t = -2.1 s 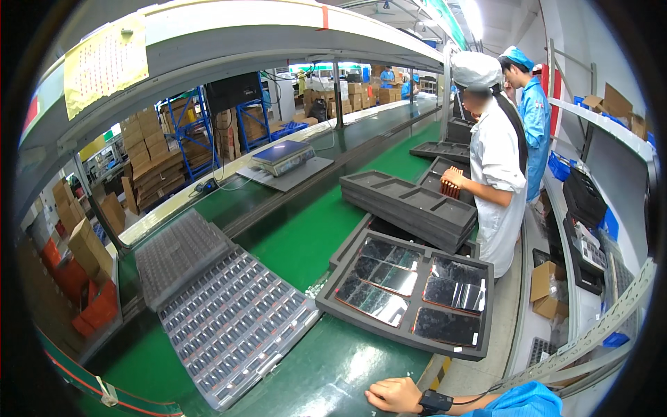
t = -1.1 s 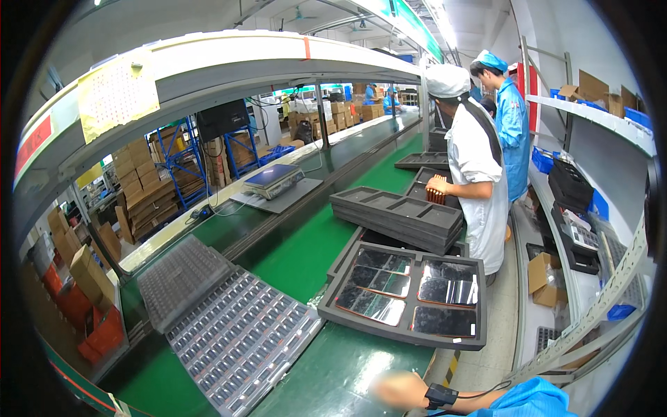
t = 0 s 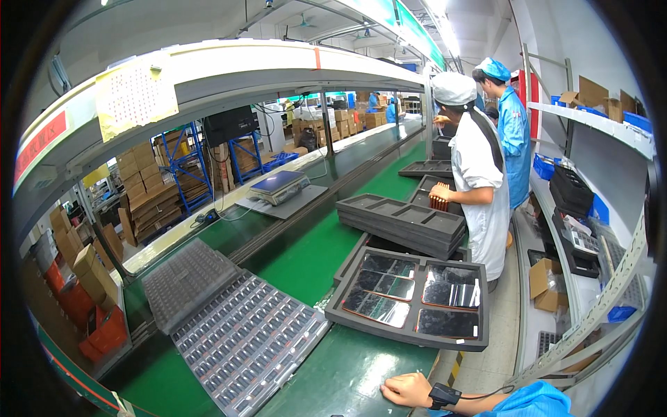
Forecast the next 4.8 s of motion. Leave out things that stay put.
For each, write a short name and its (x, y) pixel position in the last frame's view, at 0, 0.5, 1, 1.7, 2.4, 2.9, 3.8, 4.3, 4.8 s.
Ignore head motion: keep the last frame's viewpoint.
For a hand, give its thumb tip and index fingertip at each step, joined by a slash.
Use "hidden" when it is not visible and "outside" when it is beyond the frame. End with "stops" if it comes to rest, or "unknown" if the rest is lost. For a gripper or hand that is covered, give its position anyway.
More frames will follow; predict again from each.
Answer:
black four-slot foam tray: (401, 213) (401, 213) (401, 213) (401, 213) (398, 213) (399, 208) (233, 253) (219, 298) (225, 301)
black four-slot foam tray: hidden hidden hidden hidden hidden hidden hidden (214, 333) (228, 326)
black four-slot foam tray: hidden hidden hidden hidden hidden hidden hidden (189, 350) (194, 366)
right hand: (382, 388)/(394, 391) (382, 388)/(393, 391) (382, 389)/(393, 391) (392, 389)/(394, 389) (443, 223)/(447, 236) (436, 219)/(437, 225) (327, 260)/(320, 257) (295, 289)/(290, 282) (303, 279)/(303, 259)

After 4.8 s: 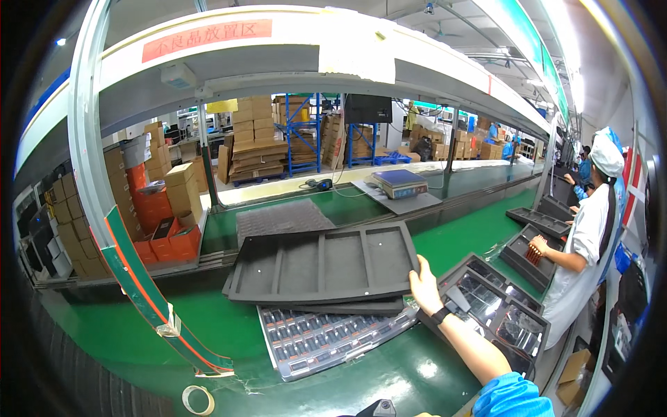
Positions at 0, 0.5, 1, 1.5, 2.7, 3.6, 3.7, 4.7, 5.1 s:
black four-slot foam tray: (323, 265) (344, 383) (371, 416) (371, 387) stops
orange-edged smartphone: (506, 361) (506, 361) (506, 361) (506, 361) (502, 360) (510, 320) (507, 315) (452, 321) (454, 317)
orange-edged smartphone: (518, 337) (518, 337) (518, 337) (518, 337) (509, 360) (512, 322) (509, 317) (453, 324) (458, 320)
right hand: (411, 273)/(417, 256) (465, 366)/(465, 343) (466, 397)/(473, 382) (511, 351)/(519, 331) (504, 363)/(504, 362) (503, 332)/(500, 313) (502, 324)/(498, 304) (444, 326)/(450, 301) (448, 321)/(447, 315)

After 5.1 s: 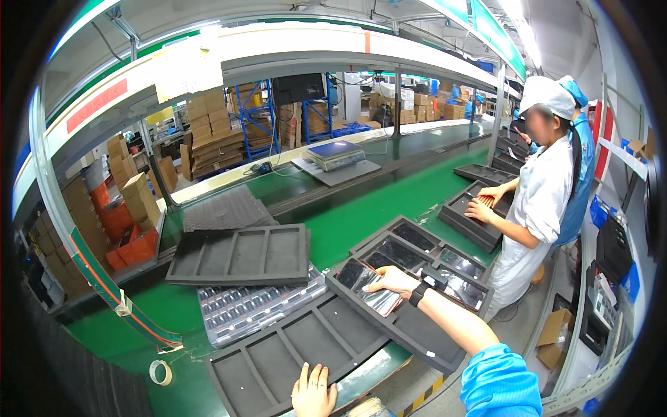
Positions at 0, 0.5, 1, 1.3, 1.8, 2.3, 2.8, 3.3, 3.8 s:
orange-edged smartphone: (368, 286) (382, 273) (379, 276) (379, 279) (364, 267) (290, 372) (275, 372) stops
orange-edged smartphone: (370, 289) (384, 273) (381, 275) (382, 278) (372, 263) (297, 367) (282, 368) (279, 369) (278, 373)
orange-edged smartphone: (370, 293) (386, 274) (384, 275) (385, 278) (376, 261) (302, 363) (307, 349) (314, 340) (311, 345)
orange-edged smartphone: (381, 264) (388, 272) (387, 275) (388, 278) (380, 258) (307, 359) (314, 347) (322, 336) (319, 342)
left hand: (332, 386)/(324, 370) (333, 388)/(325, 372) (333, 387)/(325, 370) (334, 388)/(326, 371) (338, 384)/(327, 367) (285, 365)/(284, 359) (264, 364)/(267, 358) (265, 358)/(267, 352) (260, 363)/(262, 357)
right hand: (364, 290)/(367, 283) (379, 277)/(383, 269) (377, 281)/(383, 265) (376, 286)/(381, 269) (365, 275)/(381, 260) (299, 372)/(304, 364) (315, 349)/(313, 348) (316, 337)/(320, 333) (311, 338)/(314, 338)

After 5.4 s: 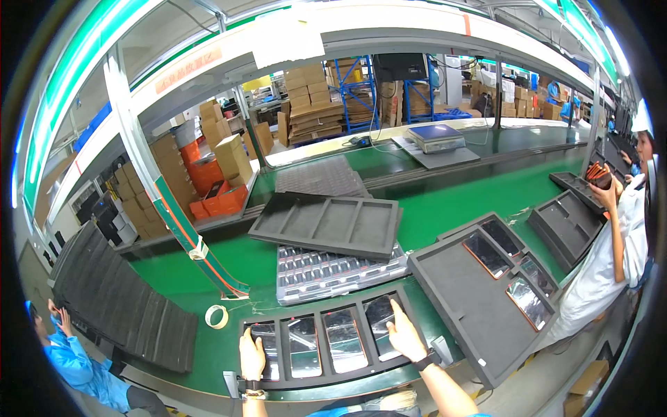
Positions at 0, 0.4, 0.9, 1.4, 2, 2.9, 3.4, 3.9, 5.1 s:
black four-slot foam tray: (325, 223) (325, 223) (304, 242) (325, 340) (333, 333) stops
orange-edged smartphone: (528, 302) (528, 302) (528, 302) (528, 302) (525, 299) (504, 254) (486, 251) (484, 250) (456, 291)
orange-edged smartphone: (487, 254) (487, 254) (487, 254) (487, 254) (487, 254) (487, 254) (480, 254) (480, 254) (451, 296)
left hand: (264, 341)/(253, 330) (297, 356)/(282, 342) (297, 360)/(276, 345) (315, 391)/(312, 378) (318, 386)/(312, 375) (320, 386)/(312, 376) (322, 387)/(312, 376) (322, 386)/(312, 375) (358, 391)/(339, 355)
right hand: (393, 324)/(397, 300) (370, 273)/(373, 250) (370, 292)/(370, 278) (414, 368)/(408, 359) (520, 322)/(536, 300) (510, 266)/(509, 250) (477, 265)/(486, 241) (483, 265)/(491, 249) (464, 320)/(470, 297)

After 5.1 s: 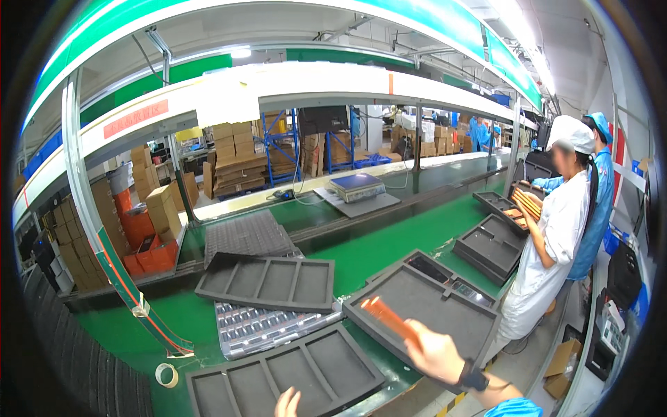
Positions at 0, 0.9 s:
orange-edged smartphone: (394, 321) (301, 380)
orange-edged smartphone: (391, 326) (333, 368)
left hand: outside/(299, 395) (300, 374)/(311, 371)
right hand: (409, 344)/(409, 324) (347, 378)/(344, 361)

